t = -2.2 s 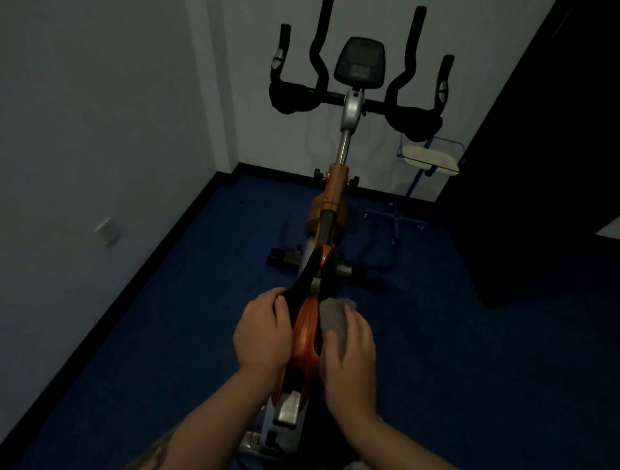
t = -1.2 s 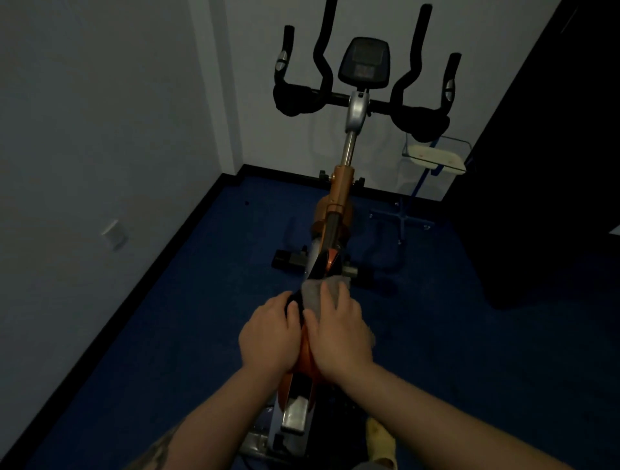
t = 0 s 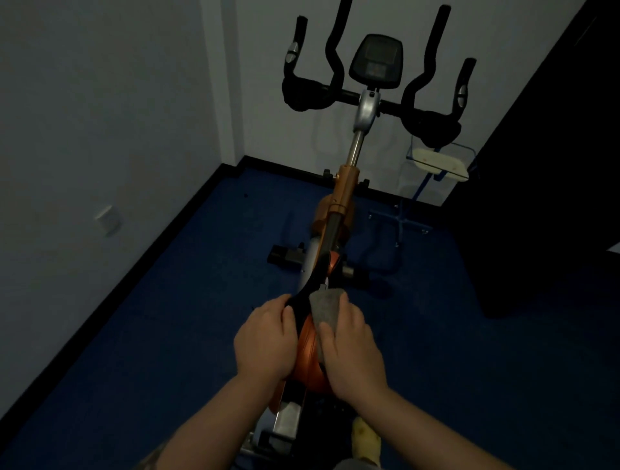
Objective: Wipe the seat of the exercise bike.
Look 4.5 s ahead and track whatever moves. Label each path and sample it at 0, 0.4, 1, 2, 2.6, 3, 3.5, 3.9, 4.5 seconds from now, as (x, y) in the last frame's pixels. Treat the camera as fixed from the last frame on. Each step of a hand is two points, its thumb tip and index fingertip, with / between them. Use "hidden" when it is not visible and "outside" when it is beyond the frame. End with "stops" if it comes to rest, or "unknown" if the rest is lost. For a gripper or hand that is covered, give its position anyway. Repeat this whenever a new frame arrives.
grey cleaning cloth: (325, 307) (326, 307) (305, 294) (265, 373) (283, 389) (266, 335) (285, 295) (293, 274) (300, 277)
left hand: (285, 302)/(287, 288) (285, 301)/(286, 286) (264, 308)/(270, 306) (361, 334)/(268, 352) (346, 343)/(307, 347) (363, 340)/(259, 363) (351, 349)/(272, 335) (298, 318)/(285, 305) (288, 312)/(291, 293)
right hand: (324, 320)/(342, 287) (324, 317)/(341, 285) (305, 286)/(299, 291) (277, 382)/(258, 377) (292, 403)/(283, 388) (276, 329)/(253, 336) (290, 286)/(278, 283) (297, 268)/(299, 274) (307, 285)/(304, 280)

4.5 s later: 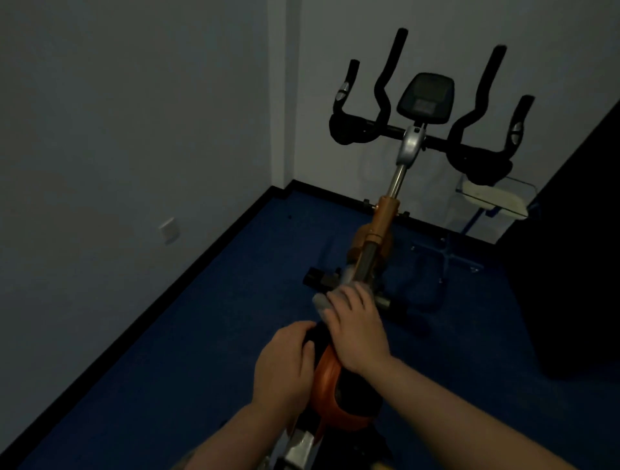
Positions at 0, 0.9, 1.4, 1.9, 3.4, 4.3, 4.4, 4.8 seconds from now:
grey cleaning cloth: (325, 303) (356, 343) (347, 349) (336, 369) (342, 340) (349, 348) (346, 343) (352, 308)
left hand: (309, 337)/(314, 319) (306, 340)/(316, 323) (307, 343)/(316, 325) (307, 340)/(316, 323) (315, 324)/(323, 317) (313, 325)/(321, 315) (314, 325)/(322, 314) (307, 324)/(315, 313)
right hand: (331, 313)/(330, 307) (362, 347)/(371, 323) (339, 360)/(355, 323) (326, 390)/(332, 349) (340, 348)/(342, 324) (347, 355)/(367, 330) (345, 346)/(369, 322) (350, 306)/(371, 288)

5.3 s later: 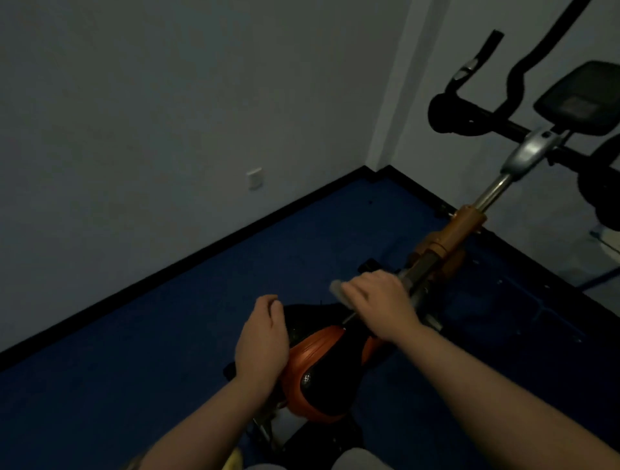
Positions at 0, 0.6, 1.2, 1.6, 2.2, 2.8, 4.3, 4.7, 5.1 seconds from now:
grey cleaning cloth: (342, 292) (283, 312) (260, 328) (251, 366) (297, 298) (256, 351) (325, 306) (355, 286) (370, 277)
left hand: (275, 299)/(281, 297) (345, 370)/(251, 343) (349, 379)/(294, 359) (347, 378)/(302, 358) (347, 379)/(299, 361) (348, 379)/(298, 350) (283, 365)/(273, 332) (301, 315)/(303, 294) (305, 303)/(318, 297)
right hand: (348, 283)/(352, 299) (288, 310)/(277, 304) (243, 341)/(258, 339) (242, 368)/(263, 365) (298, 291)/(301, 295) (249, 354)/(245, 341) (328, 298)/(323, 302) (365, 279)/(361, 290) (377, 276)/(370, 281)

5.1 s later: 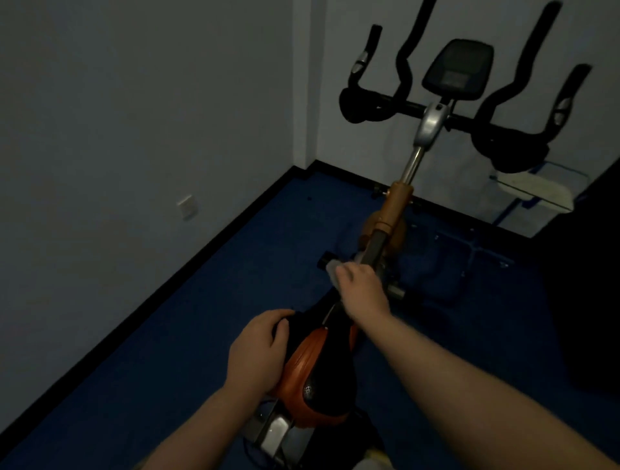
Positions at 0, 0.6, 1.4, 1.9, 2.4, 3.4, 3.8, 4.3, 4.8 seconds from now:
grey cleaning cloth: (335, 272) (313, 337) (330, 343) (312, 346) (337, 325) (351, 341) (337, 332) (325, 348) (336, 316)
left hand: (283, 318)/(294, 308) (267, 303)/(294, 309) (276, 311)/(293, 312) (285, 314)/(294, 314) (292, 323)/(294, 312) stops
right hand: (341, 269)/(336, 276) (310, 334)/(325, 309) (329, 345)/(350, 322) (307, 355)/(334, 325) (340, 325)/(355, 310) (360, 339)/(348, 338) (342, 333)/(354, 324) (321, 352)/(350, 327) (333, 317)/(363, 302)

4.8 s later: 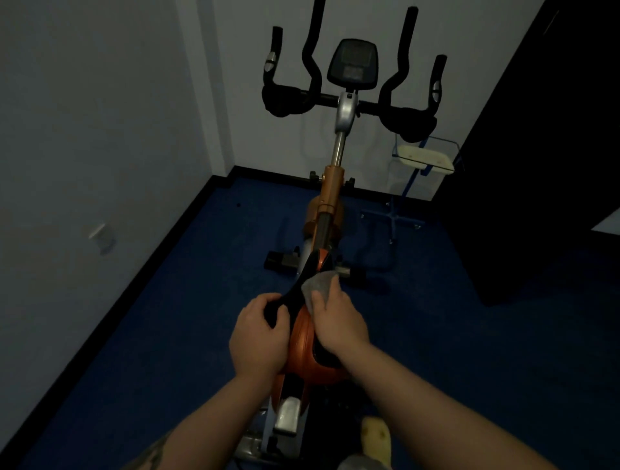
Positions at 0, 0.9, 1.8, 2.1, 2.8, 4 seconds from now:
grey cleaning cloth: (318, 288) (317, 323) (333, 303) (325, 293) (322, 287) (334, 316)
left hand: (283, 304)/(282, 294) (270, 305)/(281, 294) stops
right hand: (317, 289)/(337, 270) (310, 335)/(334, 299) (331, 302)/(328, 311) (326, 292)/(330, 298) (318, 289)/(335, 281) (329, 320)/(339, 308)

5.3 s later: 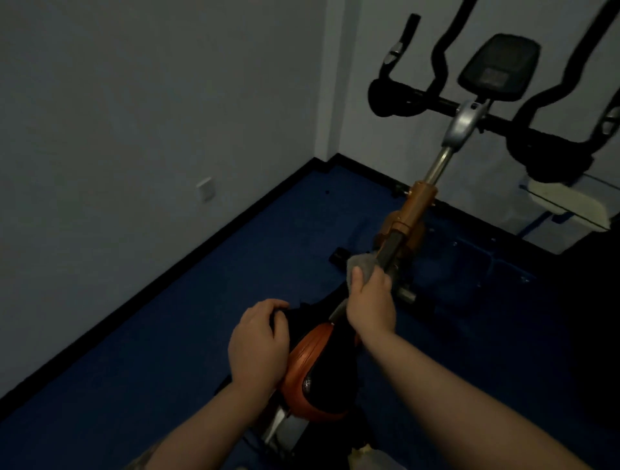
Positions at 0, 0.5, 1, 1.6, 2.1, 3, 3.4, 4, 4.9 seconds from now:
grey cleaning cloth: (359, 268) (322, 301) (268, 368) (249, 337) (234, 373) (324, 296) (253, 358) (255, 325) (251, 339)
left hand: (277, 310)/(288, 303) (305, 347)/(242, 348) (351, 382)/(290, 369) (348, 383)/(297, 377) (346, 384)/(297, 378) (348, 385)/(298, 378) (346, 386)/(297, 381) (342, 382)/(297, 379) (341, 381)/(298, 379)
right hand: (358, 266)/(367, 266) (325, 300)/(323, 298) (279, 383)/(247, 373) (243, 351)/(244, 347) (224, 377)/(238, 371) (320, 289)/(330, 296) (257, 364)/(238, 348) (251, 329)/(252, 327) (251, 346)/(244, 327)

